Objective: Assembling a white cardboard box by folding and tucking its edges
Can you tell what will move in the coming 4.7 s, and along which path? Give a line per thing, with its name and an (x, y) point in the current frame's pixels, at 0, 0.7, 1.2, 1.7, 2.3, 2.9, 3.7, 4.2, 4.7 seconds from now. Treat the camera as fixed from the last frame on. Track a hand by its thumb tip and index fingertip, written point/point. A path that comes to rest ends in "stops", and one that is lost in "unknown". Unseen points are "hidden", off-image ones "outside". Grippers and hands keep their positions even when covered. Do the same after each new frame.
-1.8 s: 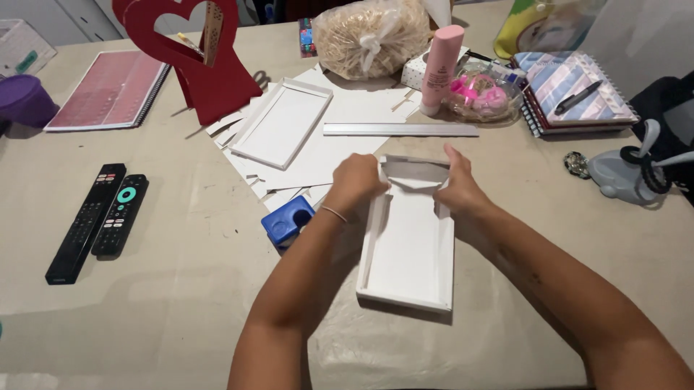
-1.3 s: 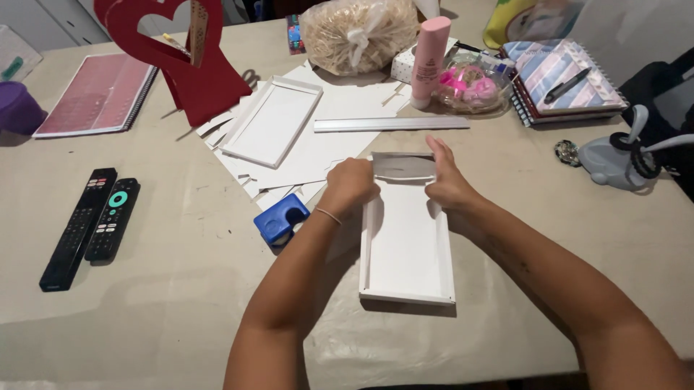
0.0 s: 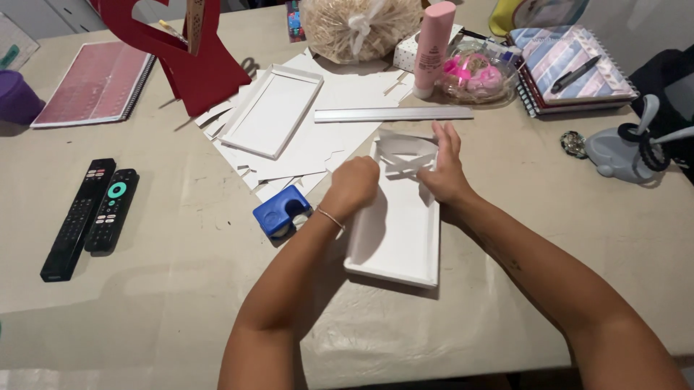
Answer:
white cardboard box: (398, 212) (391, 197) (402, 162) (400, 160) (417, 196) (417, 202) (422, 205) (408, 204) (401, 205)
left hand: (367, 187)/(367, 180) (353, 213)/(353, 209) (364, 187)/(370, 181) (390, 202)/(378, 190) (374, 185)/(372, 182) (363, 183)/(373, 173) (368, 181)/(378, 175) (372, 173)/(361, 161) (378, 175)/(358, 165)
right hand: (418, 174)/(434, 122) (379, 259)/(392, 217) (424, 202)/(419, 189) (415, 201)/(419, 189) (402, 234)/(403, 215) (426, 149)/(417, 137) (401, 122)/(409, 117) (419, 159)/(407, 112) (419, 157)/(412, 136)

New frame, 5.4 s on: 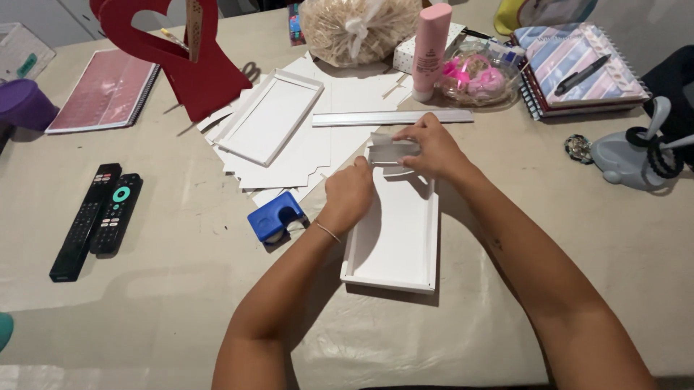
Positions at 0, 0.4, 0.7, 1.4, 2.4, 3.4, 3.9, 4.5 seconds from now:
left hand: (361, 181)/(358, 175) (368, 189)/(364, 146) (369, 171)/(370, 154) (366, 168)/(368, 156) (367, 164)/(369, 149) (361, 155)/(365, 153) (379, 150)/(380, 152) (388, 154)/(380, 151)
right hand: (403, 161)/(397, 140) (396, 159)/(397, 159) (401, 155)/(397, 149) (422, 171)/(416, 168) (407, 156)/(401, 144) (414, 159)/(415, 148) (417, 160)/(417, 141) (417, 161)/(410, 128)

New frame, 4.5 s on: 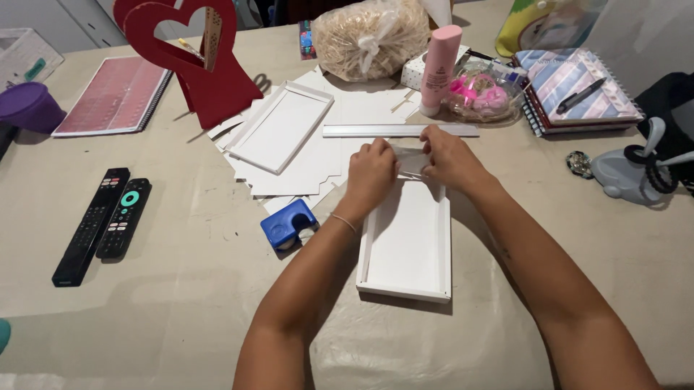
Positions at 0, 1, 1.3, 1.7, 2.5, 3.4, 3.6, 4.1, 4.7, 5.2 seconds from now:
white cardboard box: (408, 230) (408, 230) (408, 232) (410, 234) (417, 234) (420, 237) (417, 238) (417, 237) (405, 241) (407, 242)
left hand: (399, 165)/(391, 163) (401, 161)/(402, 157) (402, 172)/(403, 168) (397, 171)/(400, 167) (405, 159)/(397, 154) (405, 174)/(403, 159) (405, 175)/(408, 164) (398, 171)/(403, 163) (405, 190)/(399, 172) (390, 177)/(392, 168)
right hand: (427, 173)/(421, 141) (423, 175)/(418, 148) (434, 178)/(424, 148) (428, 180)/(422, 139) (425, 174)/(422, 159) (424, 167)/(419, 157) (418, 175)/(414, 162) (422, 182)/(421, 166) (426, 179)/(424, 177) (426, 185)/(427, 178)

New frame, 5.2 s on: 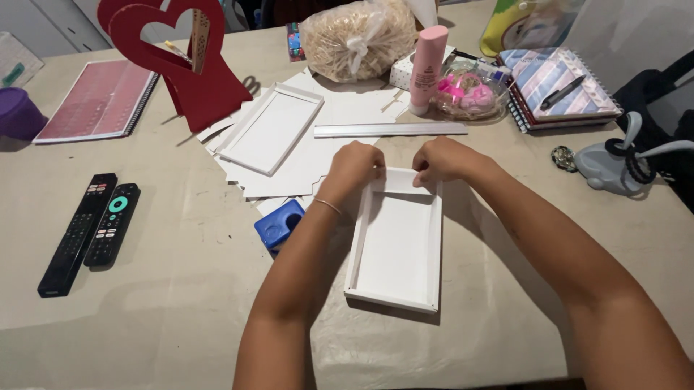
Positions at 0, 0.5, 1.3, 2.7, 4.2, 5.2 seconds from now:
white cardboard box: (398, 238) (396, 237) (396, 235) (392, 235) (415, 217) (421, 221)
left hand: (380, 175)/(382, 166) (382, 165)/(382, 166) (391, 167)/(388, 168) (367, 188)/(367, 167) (385, 152)/(386, 149) (383, 167)/(382, 163)
right hand: (415, 181)/(416, 174) (417, 183)/(416, 174) (421, 177)/(418, 176) (383, 166)/(377, 156) (409, 170)/(408, 168) (416, 175)/(412, 166)

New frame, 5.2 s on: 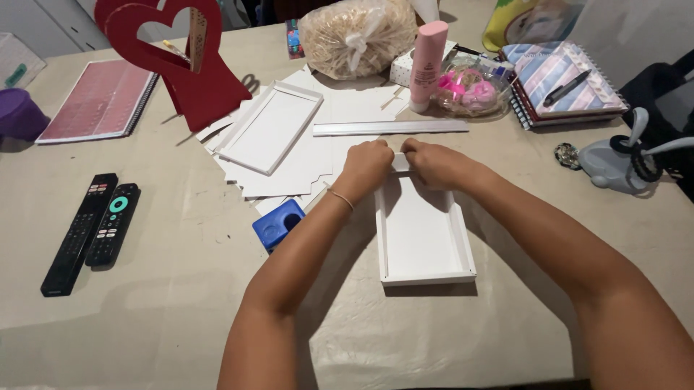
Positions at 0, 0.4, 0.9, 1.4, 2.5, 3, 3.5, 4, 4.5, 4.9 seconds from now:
left hand: (383, 166)/(382, 163) (387, 152)/(394, 147) (378, 168)/(392, 160) (377, 168)/(388, 153) (387, 152)/(391, 152) (390, 152)/(394, 156) (398, 164)/(387, 151) (389, 178)/(394, 162) (403, 188)/(382, 173) (406, 185)/(388, 150)
right hand: (417, 175)/(413, 166) (412, 170)/(408, 156) (422, 172)/(409, 155) (413, 176)/(407, 149) (427, 163)/(423, 150) (426, 165)/(423, 154) (426, 164)/(420, 141) (430, 184)/(441, 164) (432, 180)/(433, 162) (437, 176)/(429, 149)

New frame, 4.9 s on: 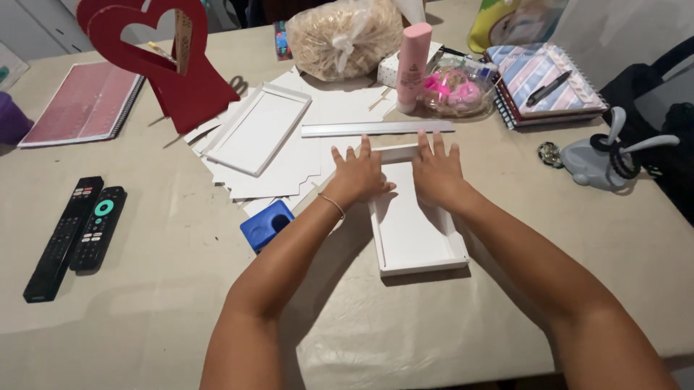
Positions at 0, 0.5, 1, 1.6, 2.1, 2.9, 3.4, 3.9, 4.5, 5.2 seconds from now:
white cardboard box: (415, 211) (414, 212) (400, 159) (374, 120) (382, 117) (364, 145) (374, 162) (373, 165) (376, 191) (383, 200)
left hand: (394, 187)/(376, 152) (362, 146)/(347, 143) (368, 112)/(363, 96) (328, 98)/(313, 67) (363, 183)/(348, 157) (355, 205)/(357, 188) (360, 223)/(362, 177) (340, 127)/(341, 114) (347, 168)/(340, 142) (347, 159)/(354, 143)
right hand: (425, 178)/(417, 151) (431, 164)/(437, 140) (431, 128)/(439, 99) (400, 138)/(413, 101) (404, 133)/(423, 102) (396, 198)/(395, 186) (398, 182)/(394, 158) (393, 156)/(395, 136) (406, 175)/(413, 175) (407, 150)/(404, 135)

